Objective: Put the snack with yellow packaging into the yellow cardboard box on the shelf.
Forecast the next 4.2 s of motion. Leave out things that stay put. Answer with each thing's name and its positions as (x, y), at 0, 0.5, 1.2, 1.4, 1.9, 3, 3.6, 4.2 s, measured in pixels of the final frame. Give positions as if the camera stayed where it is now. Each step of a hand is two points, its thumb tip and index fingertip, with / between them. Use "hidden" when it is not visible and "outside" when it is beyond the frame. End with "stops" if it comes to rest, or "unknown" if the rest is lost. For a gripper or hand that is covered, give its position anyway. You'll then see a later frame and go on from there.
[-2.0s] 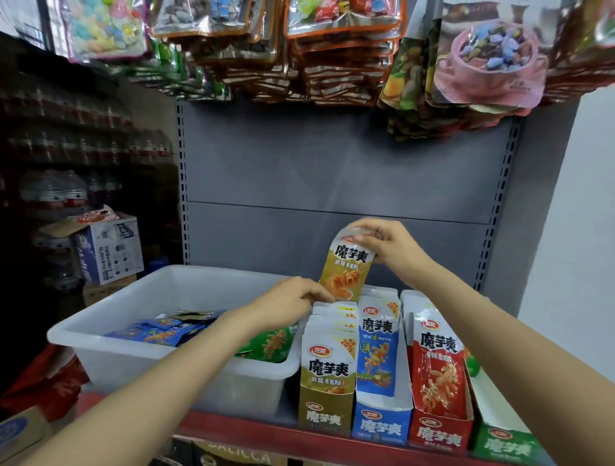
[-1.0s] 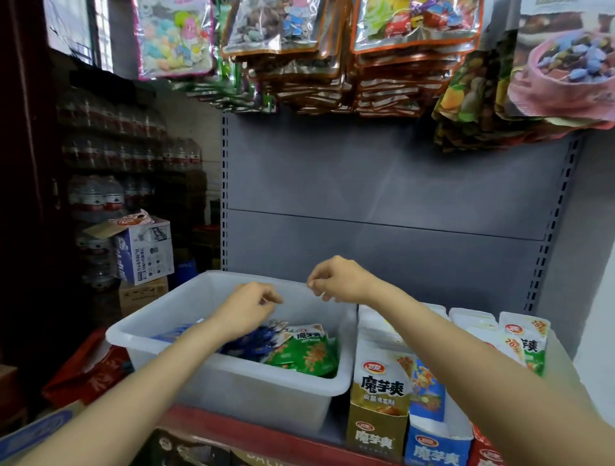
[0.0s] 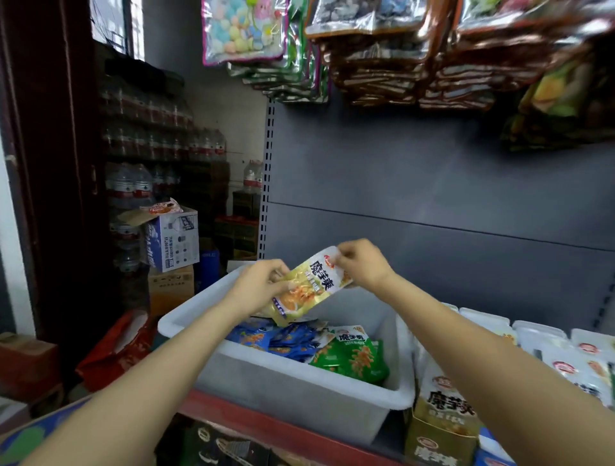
yellow snack packet: (309, 284) (475, 269) (463, 288) (450, 299) (432, 313) hidden hidden hidden
yellow snack packet: hidden hidden hidden hidden hidden (292, 303) (386, 290) (473, 275)
left hand: (297, 284)/(294, 283) (433, 282)/(429, 281) (424, 321)/(442, 323) (420, 320)/(440, 320) (423, 323)/(431, 317) (273, 313)/(280, 306) (372, 281)/(374, 277) (428, 315)/(423, 301)
right hand: (331, 257)/(335, 268) (497, 259)/(502, 250) (473, 280)/(477, 278) (463, 294)/(457, 278) (454, 309)/(439, 314) (309, 288)/(304, 290) (408, 268)/(409, 263) (496, 260)/(501, 257)

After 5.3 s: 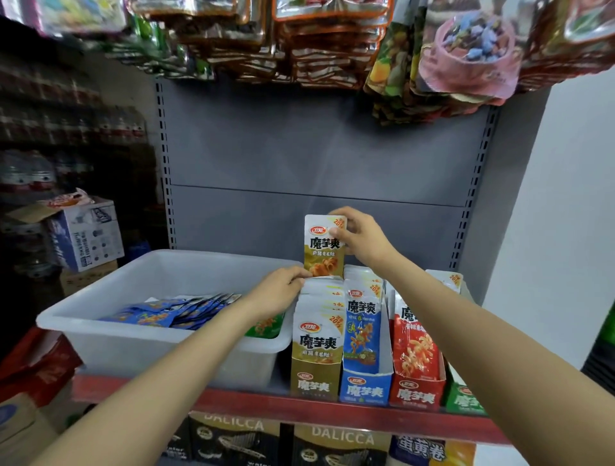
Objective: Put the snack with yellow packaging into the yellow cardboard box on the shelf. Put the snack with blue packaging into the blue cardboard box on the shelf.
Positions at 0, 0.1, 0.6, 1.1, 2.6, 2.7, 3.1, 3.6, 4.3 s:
yellow snack packet: (325, 248) (327, 254) (322, 271) stops
blue snack packet: hidden hidden hidden hidden (193, 264) (209, 255) (337, 240) (377, 263) (365, 311)
left hand: (302, 275)/(314, 274) (302, 277)/(314, 273) (303, 279)/(310, 268) (217, 293)/(223, 286) (187, 280)/(189, 281) (202, 275)/(203, 263) (323, 272)/(324, 232) (366, 260)/(365, 233) (351, 270)/(354, 269)
right hand: (332, 228)/(328, 219) (334, 238)/(329, 229) (340, 268)/(335, 278) (256, 266)/(249, 260) (198, 273)/(197, 257) (213, 265)/(212, 240) (340, 256)/(355, 215) (374, 280)/(376, 265) (377, 279)/(371, 268)

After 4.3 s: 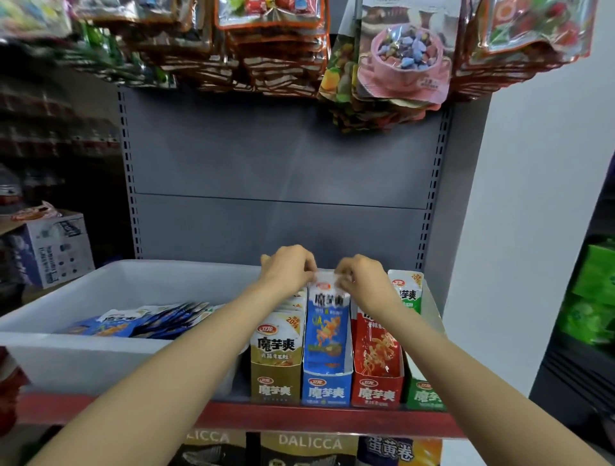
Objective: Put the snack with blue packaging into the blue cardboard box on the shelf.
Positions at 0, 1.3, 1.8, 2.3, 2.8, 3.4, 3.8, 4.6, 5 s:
blue snack packet: hidden (129, 320) (146, 276) (305, 243) (325, 287) (320, 295) hidden hidden hidden
blue snack packet: hidden hidden hidden hidden hidden hidden hidden (165, 270) (231, 238)
left hand: (314, 272)/(316, 271) (123, 329)/(117, 307) (139, 267)/(134, 247) (282, 255)/(274, 226) (314, 292)/(306, 282) (291, 283)/(294, 276) (160, 287)/(166, 286) (153, 279)/(148, 296) (225, 262)/(217, 228)
right hand: (339, 279)/(333, 270) (139, 315)/(145, 313) (148, 278)/(156, 245) (308, 247)/(322, 206) (331, 290)/(329, 238) (308, 275)/(307, 264) (174, 275)/(175, 268) (160, 271)/(160, 282) (232, 257)/(238, 218)

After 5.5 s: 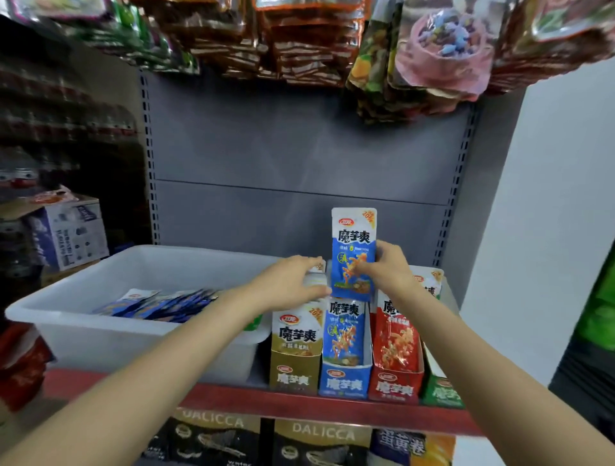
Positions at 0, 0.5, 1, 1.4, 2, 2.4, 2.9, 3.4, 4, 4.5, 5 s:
blue snack packet: (353, 252) (341, 278) (340, 286) (342, 293) hidden hidden hidden hidden hidden hidden hidden
blue snack packet: hidden hidden hidden hidden hidden (150, 307) (182, 254) (335, 234) (348, 288) (339, 286) hidden
left hand: (329, 287)/(322, 254) (329, 284)/(320, 266) (326, 284)/(319, 267) (326, 284)/(319, 267) (207, 254)/(209, 260) (138, 308)/(126, 294) (175, 255)/(163, 270) (311, 261)/(306, 242) (325, 283)/(323, 268) (325, 284)/(321, 268) (176, 277)/(180, 271)
right hand: (352, 272)/(356, 259) (352, 283)/(335, 230) (344, 290)/(338, 247) (339, 305)/(343, 250) (222, 243)/(221, 229) (167, 303)/(171, 299) (182, 241)/(180, 253) (350, 233)/(374, 187) (359, 282)/(356, 246) (345, 292)/(345, 274) (201, 253)/(202, 238)

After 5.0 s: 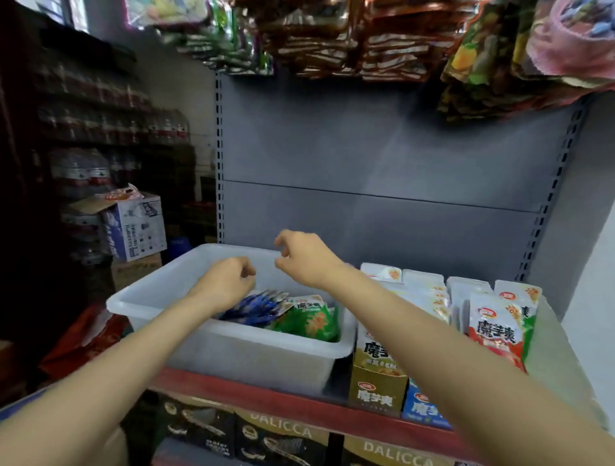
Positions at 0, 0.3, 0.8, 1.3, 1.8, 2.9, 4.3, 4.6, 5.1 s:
blue snack packet: hidden (219, 302) (233, 272) (295, 246) (445, 262) (431, 316) hidden hidden hidden
blue snack packet: hidden hidden hidden hidden hidden hidden (215, 294) (233, 255) (389, 240)
left hand: (251, 279)/(253, 273) (211, 305)/(202, 296) (225, 289)/(218, 290) (296, 256)/(292, 222) (430, 274)/(419, 219) (412, 283)/(417, 282) (214, 307)/(218, 297) (222, 260)/(224, 244) (371, 242)/(372, 229)
right hand: (278, 257)/(276, 241) (222, 297)/(227, 282) (229, 269)/(225, 276) (308, 233)/(309, 220) (451, 270)/(456, 242) (437, 309)/(428, 292) (221, 292)/(221, 291) (251, 264)/(247, 254) (401, 253)/(413, 238)

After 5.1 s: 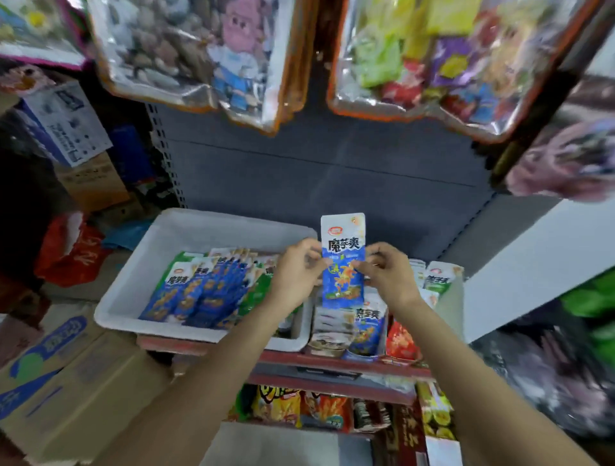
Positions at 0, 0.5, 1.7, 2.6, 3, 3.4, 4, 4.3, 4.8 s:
blue snack packet: (343, 260) (383, 256) (375, 285) hidden hidden hidden hidden hidden hidden
blue snack packet: (169, 289) (169, 289) (169, 289) (169, 289) (179, 288) (180, 283) (261, 277) (375, 270) (400, 260)
left hand: (327, 261)/(328, 255) (370, 251)/(363, 245) (368, 274)/(373, 257) (168, 292)/(173, 287) (181, 309)/(185, 289) (192, 303)/(189, 278) (253, 276)/(251, 262) (354, 270)/(354, 268) (366, 253)/(368, 252)
right hand: (353, 266)/(364, 261) (393, 261)/(405, 260) (386, 280)/(382, 274) (187, 302)/(191, 287) (207, 301)/(200, 284) (198, 293)/(203, 285) (283, 272)/(282, 276) (383, 263)/(400, 275) (404, 254)/(410, 262)

